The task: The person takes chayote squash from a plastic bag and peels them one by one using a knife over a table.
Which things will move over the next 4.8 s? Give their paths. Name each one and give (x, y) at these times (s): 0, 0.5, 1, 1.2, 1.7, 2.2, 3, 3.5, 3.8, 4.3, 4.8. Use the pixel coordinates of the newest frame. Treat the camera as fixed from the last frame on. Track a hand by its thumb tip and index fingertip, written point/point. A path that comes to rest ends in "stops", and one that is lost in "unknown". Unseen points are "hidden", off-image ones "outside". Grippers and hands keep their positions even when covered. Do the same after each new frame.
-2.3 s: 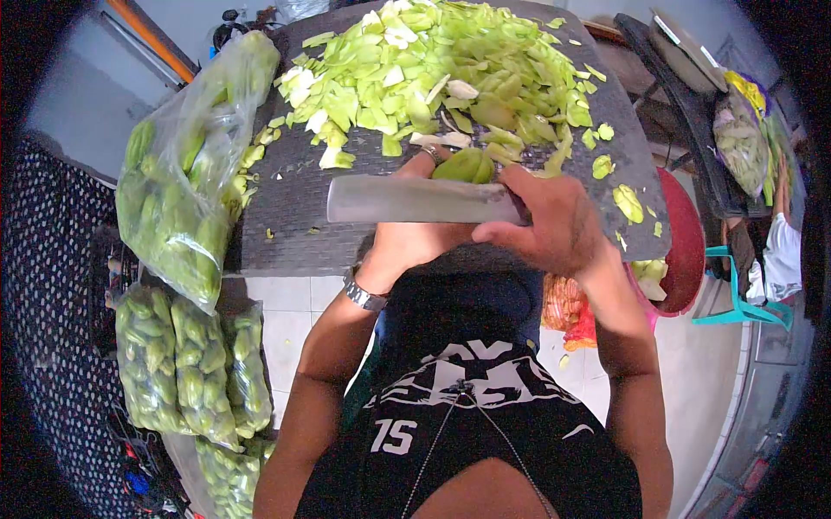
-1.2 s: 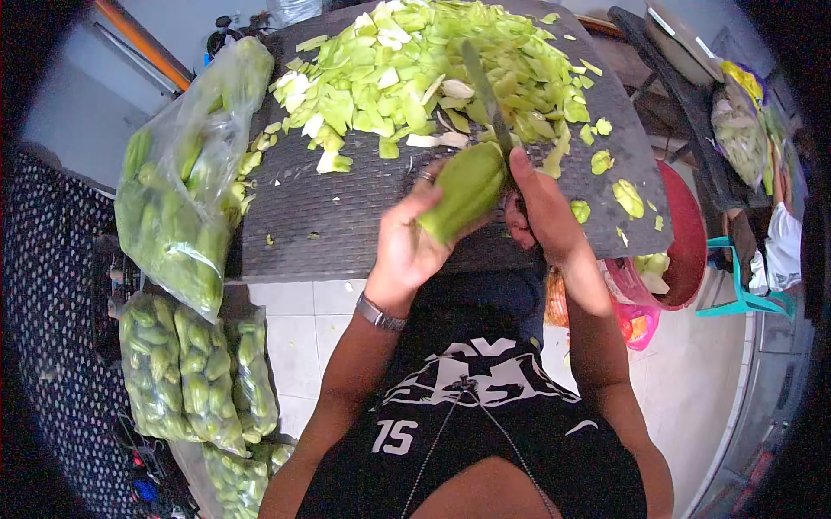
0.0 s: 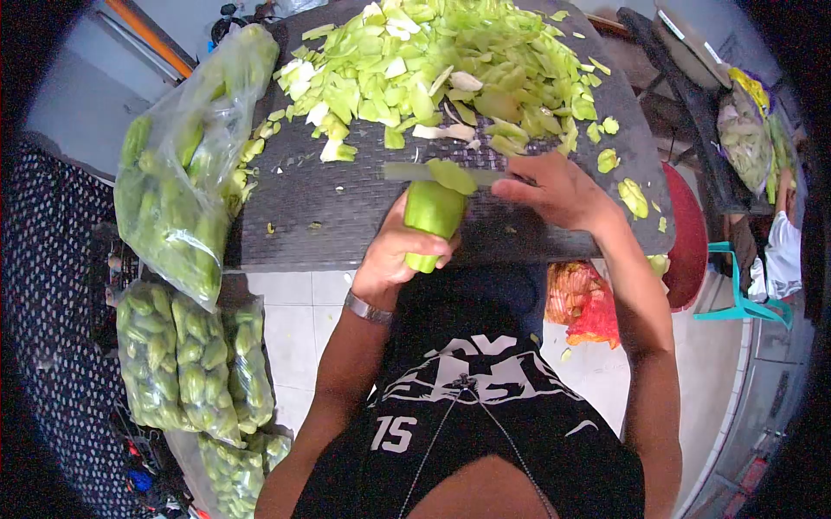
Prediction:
large kitchen knife with black handle: (474, 176) (481, 161) (445, 200) (444, 211) (470, 172) (500, 126) (438, 215) (520, 134) (503, 127) (444, 198) (436, 203)
green chayote squash: (432, 221) (454, 223) (442, 176) (445, 175) (435, 197) (406, 172) (447, 177) (427, 198) (426, 155) (441, 170) (443, 170)
left hand: (446, 245)/(457, 190) (453, 291)/(481, 214) (473, 209)/(449, 152) (472, 212)/(444, 151) (467, 217)/(443, 179) (405, 180)/(425, 141) (478, 202)/(428, 153) (439, 173)/(441, 168) (358, 151)/(425, 136) (400, 159)/(436, 150) (403, 158)/(444, 145)
right hand: (495, 191)/(520, 186) (507, 173)/(534, 186) (473, 227)/(513, 185) (474, 233)/(507, 184) (483, 190)/(509, 172) (508, 142)/(523, 172) (456, 237)/(496, 193) (535, 145)/(538, 168) (531, 141)/(516, 200) (465, 224)/(508, 210) (455, 226)/(499, 198)

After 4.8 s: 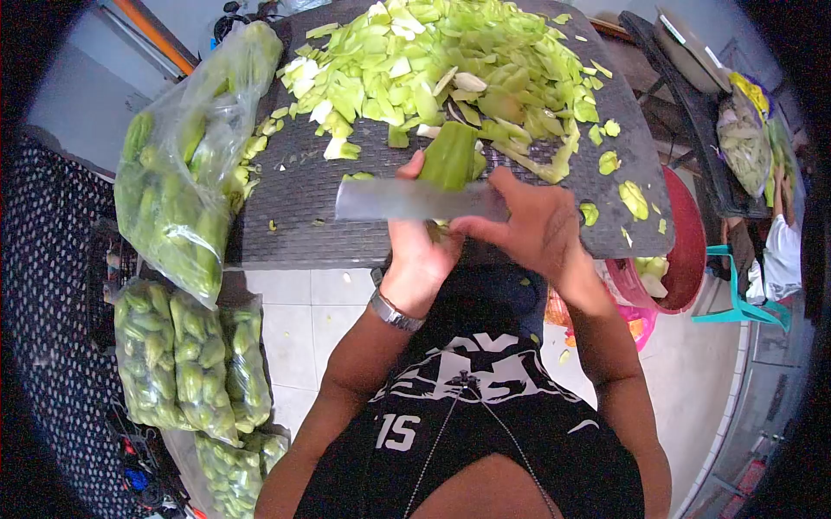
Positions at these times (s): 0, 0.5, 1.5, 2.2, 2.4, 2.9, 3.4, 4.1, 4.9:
large kitchen knife with black handle: (441, 201) (530, 133) (507, 137) (512, 126) (448, 161) (526, 120) (433, 224) (434, 228) (434, 216)
green chayote squash: (448, 169) (444, 176) (436, 177) (443, 192) (447, 182) (434, 190) (445, 182) stops
left hand: (409, 155)/(450, 144) (411, 156)/(447, 152) (405, 152)/(440, 143) (410, 162)/(452, 156) (412, 155)/(447, 150) (404, 160)/(447, 156) (412, 152)/(453, 151) (431, 175)/(462, 158) (411, 151)/(448, 142)
right hand: (460, 224)/(503, 197) (550, 113)/(529, 180) (522, 127)/(519, 187) (523, 152)/(521, 143) (488, 198)/(499, 176) (541, 133)/(548, 170) (456, 250)/(494, 215) (459, 248)/(487, 196) (462, 239)/(498, 202)

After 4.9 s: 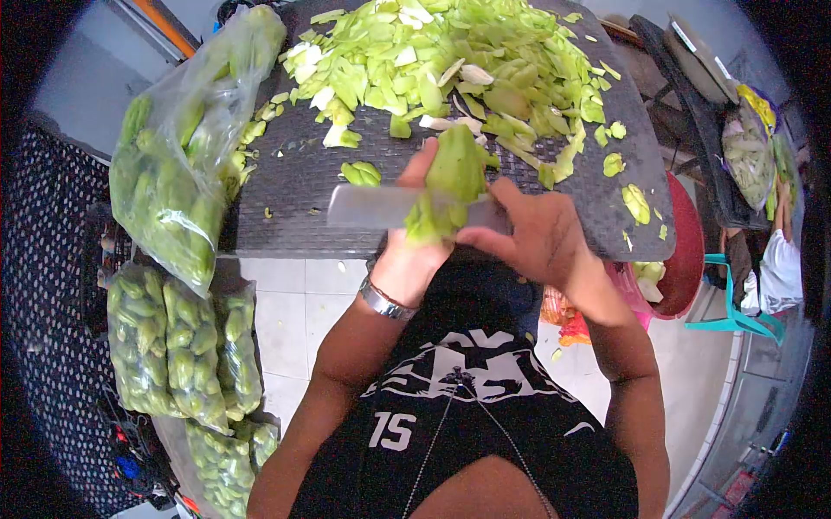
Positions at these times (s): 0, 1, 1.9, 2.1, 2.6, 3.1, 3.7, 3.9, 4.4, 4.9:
large kitchen knife with black handle: (435, 210) (533, 122) (493, 140) (537, 131) (507, 133) (541, 120) (433, 234) (433, 234) (436, 216) (445, 203)
green chayote squash: (454, 175) (455, 188) (453, 195) (452, 194) (448, 195) (443, 204) (454, 184) stops
left hand: (415, 143)/(452, 135) (427, 150)/(469, 152) (428, 162)/(464, 166) (429, 158)/(465, 163) (416, 161)/(450, 165) (412, 168)/(448, 172) (425, 144)/(471, 159) (423, 143)/(468, 158) (423, 149)/(461, 153) (426, 154)/(461, 151)
right hand: (463, 235)/(501, 199) (548, 150)/(552, 181) (515, 173)/(548, 177) (552, 150)/(544, 197) (534, 165)/(560, 178) (556, 144)/(577, 153) (454, 264)/(488, 207) (453, 267)/(490, 199) (466, 248)/(497, 194) (478, 229)/(508, 210)

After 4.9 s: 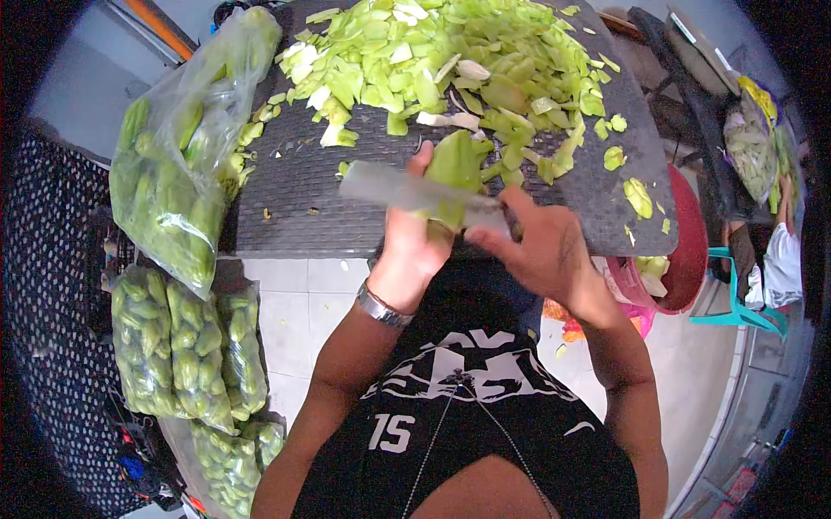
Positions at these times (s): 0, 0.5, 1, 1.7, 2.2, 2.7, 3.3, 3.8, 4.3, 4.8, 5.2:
large kitchen knife with black handle: (441, 200) (530, 137) (441, 207) (434, 231) (522, 136) (448, 173) (540, 120) (435, 209) (461, 143) (437, 201) (538, 133)
green chayote squash: (453, 175) (440, 194) (452, 179) (456, 184) (444, 194) (450, 182) (448, 195) (456, 173) (464, 187) (463, 173) (455, 183)
left hand: (422, 151)/(457, 147) (416, 156)/(454, 155) (420, 151)/(456, 144) (480, 246)/(434, 148) (419, 156)/(463, 165) (470, 201)/(466, 162) (447, 190)/(462, 168) (420, 153)/(457, 148) (436, 160)/(465, 158) (430, 151)/(468, 147) (426, 152)/(462, 157)
right hand: (475, 226)/(506, 206) (550, 158)/(540, 147) (473, 226)/(504, 190) (465, 256)/(494, 213) (542, 143)/(540, 178) (480, 205)/(513, 190) (564, 142)/(560, 183) (463, 242)/(500, 207) (492, 184)/(516, 175) (475, 227)/(505, 198) (561, 134)/(535, 183)

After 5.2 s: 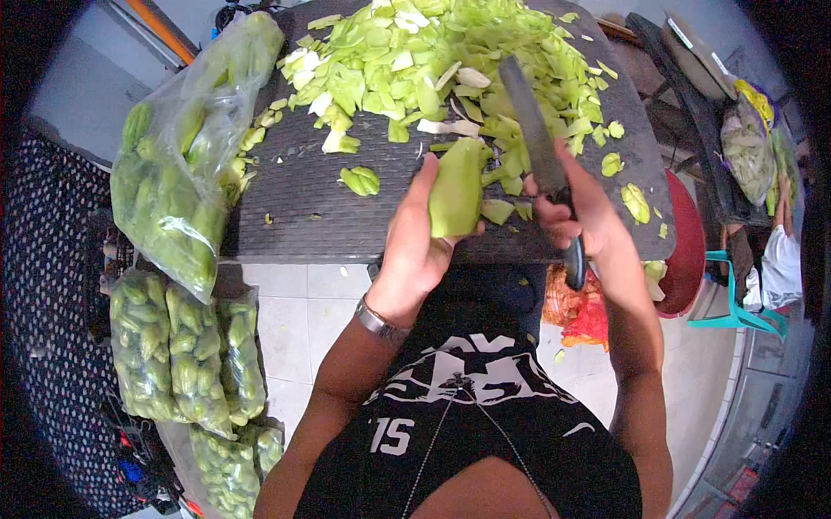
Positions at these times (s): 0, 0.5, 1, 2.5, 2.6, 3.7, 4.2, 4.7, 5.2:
large kitchen knife with black handle: (538, 140) (503, 132) (441, 222) (443, 204) (443, 205) (441, 225) (441, 236) (459, 210) (501, 150)
green chayote squash: (456, 189) (459, 199) (458, 180) (470, 183) (470, 182) (456, 182) (451, 182) (462, 192) (440, 199)
left hand: (428, 160)/(463, 164) (430, 166)/(464, 171) (430, 155)/(472, 157) (430, 157)/(472, 157) (430, 158)/(471, 157) (432, 153)/(468, 151) (422, 147)/(458, 142) (435, 161)/(469, 162) (410, 158)/(452, 159)
right hand: (559, 141)/(534, 190) (528, 167)/(553, 166) (470, 251)/(496, 208) (485, 232)/(509, 205) (483, 236)/(508, 207) (471, 257)/(503, 213) (468, 262)/(503, 218) (495, 237)/(529, 207) (541, 185)/(563, 177)

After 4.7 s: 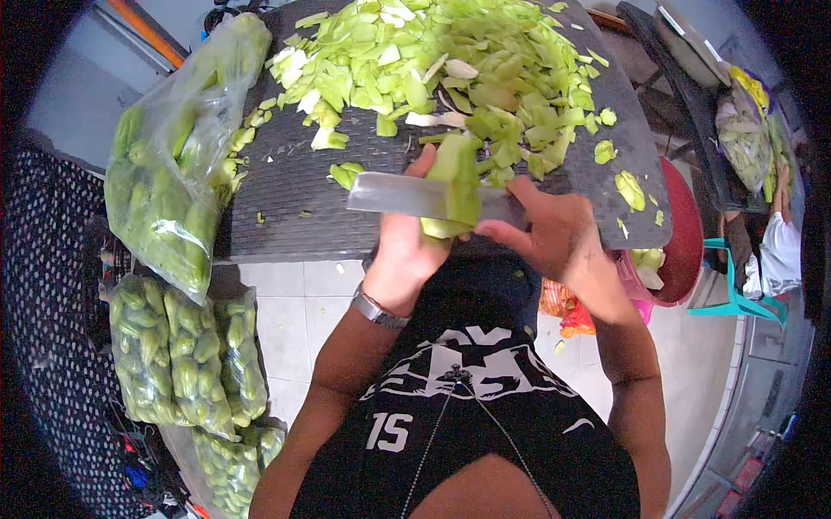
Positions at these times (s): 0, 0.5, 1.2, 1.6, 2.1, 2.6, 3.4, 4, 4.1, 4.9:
large kitchen knife with black handle: (448, 201) (490, 140) (427, 218) (525, 120) (430, 216) (535, 110) (423, 181) (430, 176) (432, 176) (439, 183)
green chayote squash: (451, 183) (428, 190) (440, 175) (433, 191) (451, 175) (432, 177) (423, 171) (423, 182) (425, 182) (430, 190)
left hand: (421, 153)/(456, 153) (396, 151)/(439, 150) (410, 146)/(449, 145) (408, 154)/(448, 156) (422, 150)/(463, 145) (400, 141)/(445, 142) (369, 133)/(420, 140) (366, 146)/(431, 155) (369, 146)/(431, 147) (444, 155)/(421, 135)
right hand: (485, 228)/(519, 197) (531, 174)/(554, 165) (461, 250)/(490, 203) (548, 165)/(558, 168) (468, 243)/(498, 200) (559, 137)/(555, 175) (457, 222)/(462, 204) (451, 220)/(457, 202) (456, 218)/(460, 207) (478, 223)/(478, 212)

